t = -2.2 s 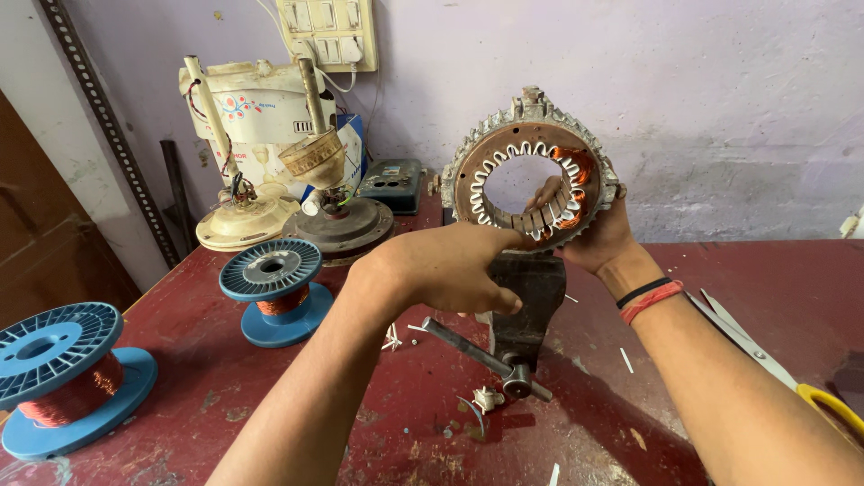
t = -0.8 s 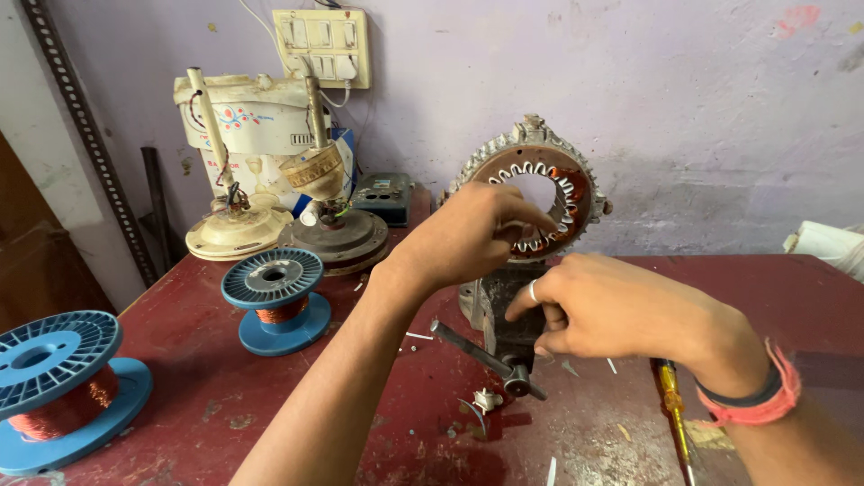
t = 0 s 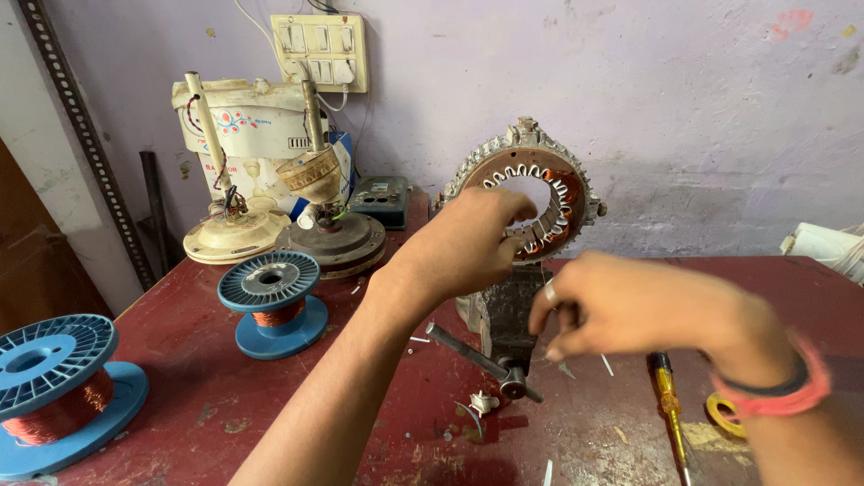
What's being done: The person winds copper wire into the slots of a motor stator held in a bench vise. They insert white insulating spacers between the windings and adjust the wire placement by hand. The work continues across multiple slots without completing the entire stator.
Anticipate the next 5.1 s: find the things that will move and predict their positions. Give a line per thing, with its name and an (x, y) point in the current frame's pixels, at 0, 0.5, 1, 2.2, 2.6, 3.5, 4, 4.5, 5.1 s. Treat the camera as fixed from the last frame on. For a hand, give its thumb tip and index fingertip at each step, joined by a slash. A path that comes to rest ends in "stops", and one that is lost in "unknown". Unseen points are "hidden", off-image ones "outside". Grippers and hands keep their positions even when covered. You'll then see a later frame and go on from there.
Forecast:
left hand: (521, 237)/(535, 215) (522, 322)/(514, 292) (505, 371)/(494, 341) (391, 479)/(378, 477) (577, 267)/(532, 283) (544, 405)/(521, 398) (581, 286)/(534, 298) (547, 375)/(514, 359) (487, 297)/(517, 257)
right hand: (550, 347)/(534, 336) (611, 180)/(584, 181) (601, 181)/(554, 178) (601, 202)/(583, 188) (602, 202)/(563, 187) (608, 207)/(602, 185) (614, 202)/(572, 187) (612, 203)/(587, 183) (615, 207)/(602, 186)

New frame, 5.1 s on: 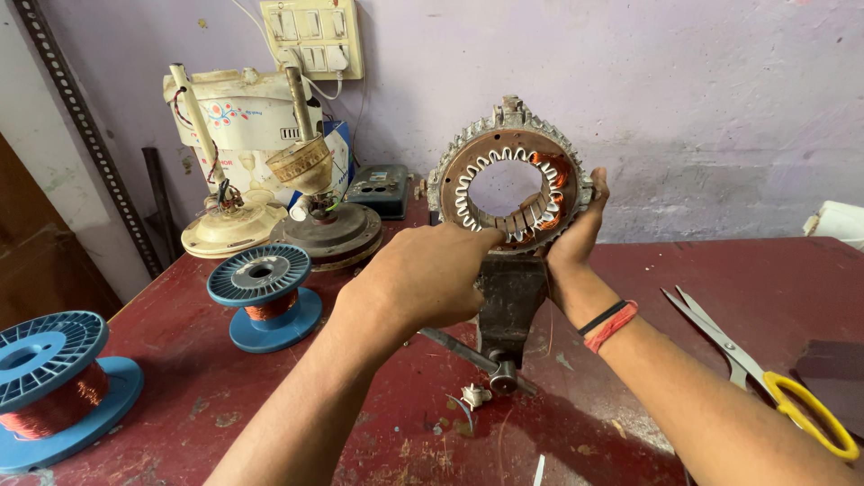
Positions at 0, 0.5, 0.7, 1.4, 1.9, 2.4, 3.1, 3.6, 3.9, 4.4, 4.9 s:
thin copper wire strand: (506, 425) (544, 347) (543, 348) (542, 341) hidden hidden hidden hidden hidden (537, 295) (538, 294)
left hand: (460, 287)/(493, 244) (459, 283)/(493, 242) (462, 291)/(495, 243) (494, 320)/(494, 271) (489, 330)/(511, 264) (506, 342)/(509, 227) (530, 309)/(527, 290) (492, 242)/(526, 210) (508, 254)/(534, 222) (516, 268)/(535, 247) (516, 268)/(530, 252)
right hand: (606, 188)/(594, 166) (604, 184)/(591, 164) (601, 184)/(581, 167) (602, 181)/(563, 163) (604, 187)/(590, 165) (601, 182)/(577, 163) (603, 175)/(559, 169) (636, 130)/(628, 150) (581, 237)/(605, 250) (545, 312)/(568, 317) (543, 312)/(561, 321)

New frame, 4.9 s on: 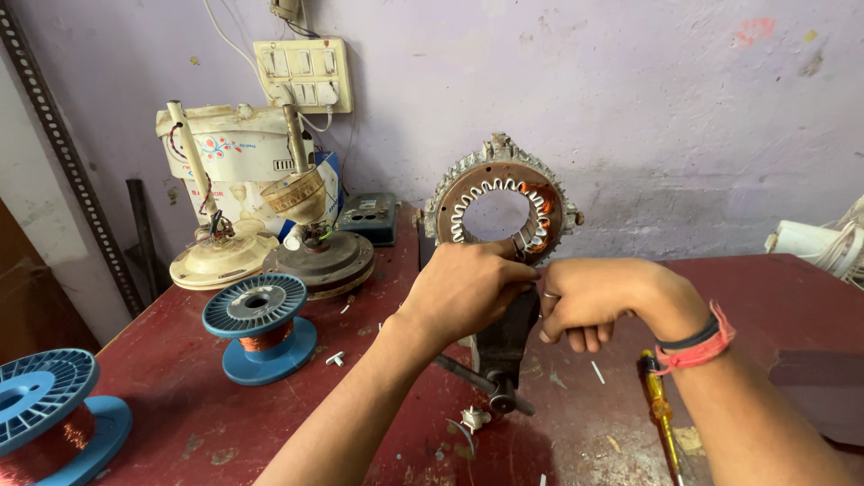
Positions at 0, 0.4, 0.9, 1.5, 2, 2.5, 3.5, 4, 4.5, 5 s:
thin copper wire strand: (540, 317) (546, 281) (512, 247) (494, 263) (567, 326) (506, 264) (526, 384) hidden hidden hidden
left hand: (519, 292)/(532, 277) (517, 291)/(531, 278) (487, 261)/(446, 262) (496, 269)/(466, 308) (502, 267)/(460, 303) (484, 277)/(452, 293) (412, 185)/(475, 218) (402, 192)/(471, 208) (407, 187)/(475, 202) (427, 198)/(467, 202)
right hand: (545, 334)/(561, 342) (567, 307)/(571, 306) (512, 240)/(508, 235) (489, 250)/(491, 251) (520, 243)/(517, 241) (516, 246)/(512, 233) (514, 261)/(505, 226) (489, 270)/(502, 232) (487, 267)/(490, 229) (503, 262)/(497, 223)

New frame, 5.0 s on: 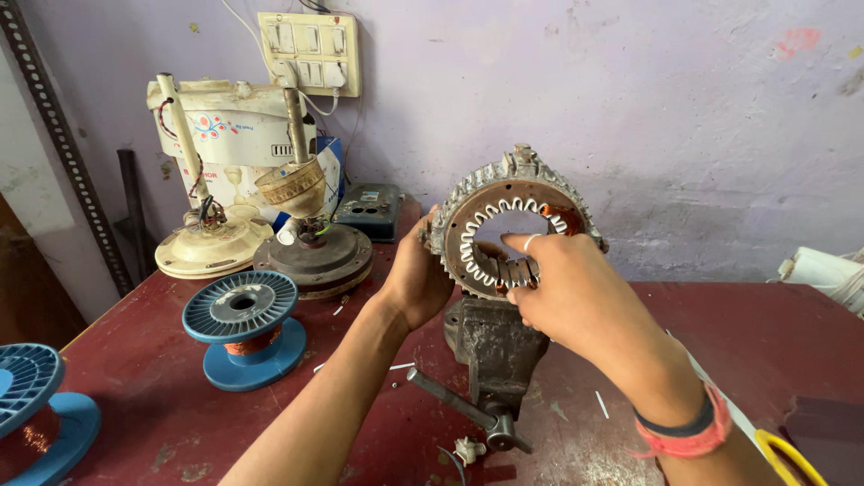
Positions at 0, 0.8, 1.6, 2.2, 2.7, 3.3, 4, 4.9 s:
thin copper wire strand: hidden (498, 311) (511, 421) (484, 425) (467, 427) (501, 419) (482, 418) (494, 420)
left hand: (434, 209)/(476, 215) (432, 212)/(480, 214) (441, 225)/(488, 231) (449, 230)/(494, 232) (445, 227)/(486, 228) (482, 296)/(482, 229) (503, 292)/(501, 229) (502, 294)/(500, 240)
right hand: (513, 290)/(509, 244) (511, 354)/(514, 327) (536, 350)/(535, 314) (524, 377)/(521, 337) (527, 380)/(524, 350) (533, 377)/(530, 334) (520, 387)/(520, 357) (512, 413)/(535, 442)

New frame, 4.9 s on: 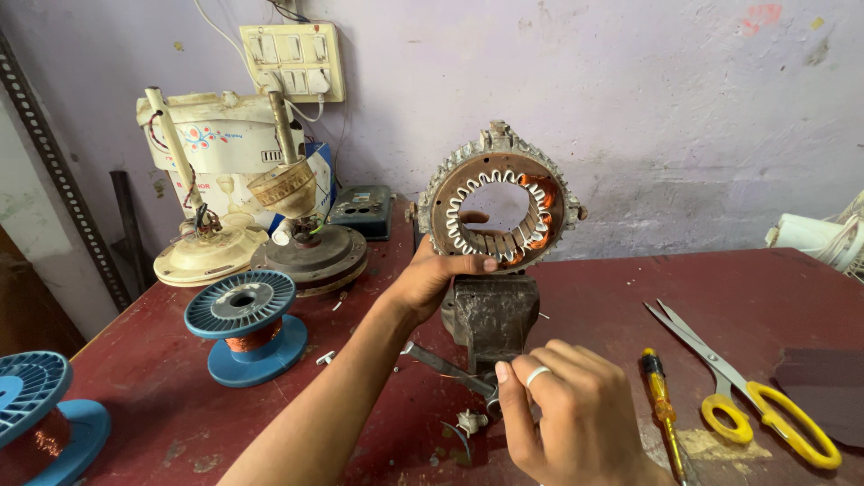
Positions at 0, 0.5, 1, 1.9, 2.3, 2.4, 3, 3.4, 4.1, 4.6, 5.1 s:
thin copper wire strand: (489, 378) (501, 353) (511, 333) (532, 326) (531, 323) (530, 321) (527, 280) (506, 332) (504, 274) (505, 320) hidden
left hand: (490, 266)/(486, 219) (488, 268)/(483, 222) (489, 268)/(481, 220) (495, 267)/(488, 235) (494, 266)/(477, 233) (492, 264)/(476, 232) (489, 267)/(491, 246) (492, 268)/(492, 249) (492, 269)/(493, 244) (493, 269)/(494, 246) (504, 251)/(502, 217)
right hand: (504, 370)/(528, 395) (576, 237)/(621, 192) (509, 255)/(509, 224) (517, 263)/(513, 232) (553, 247)/(564, 246) (580, 233)/(585, 235) (529, 311)/(526, 299) (504, 406)/(515, 402) (520, 279)/(531, 286) (518, 351)/(532, 361) (549, 222)/(533, 174)

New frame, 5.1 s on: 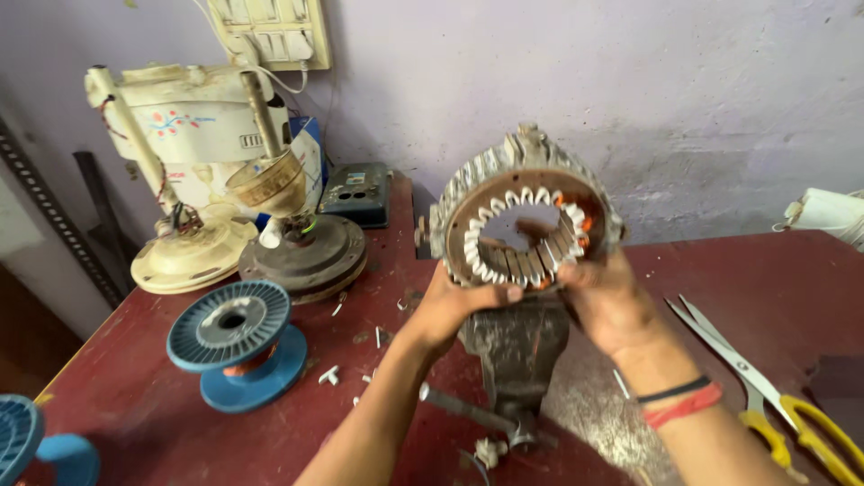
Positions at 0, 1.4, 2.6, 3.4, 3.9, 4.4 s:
thin copper wire strand: hidden (516, 298) (533, 340) (550, 419) (548, 377) (548, 368)
left hand: (514, 295)/(510, 250) (494, 300)/(495, 273) (500, 305)/(502, 276) (442, 294)/(419, 265) (521, 340)/(547, 299) (524, 344)/(548, 311)
right hand: (561, 277)/(543, 212) (521, 303)/(528, 304) (552, 378)/(548, 385) outside outside outside

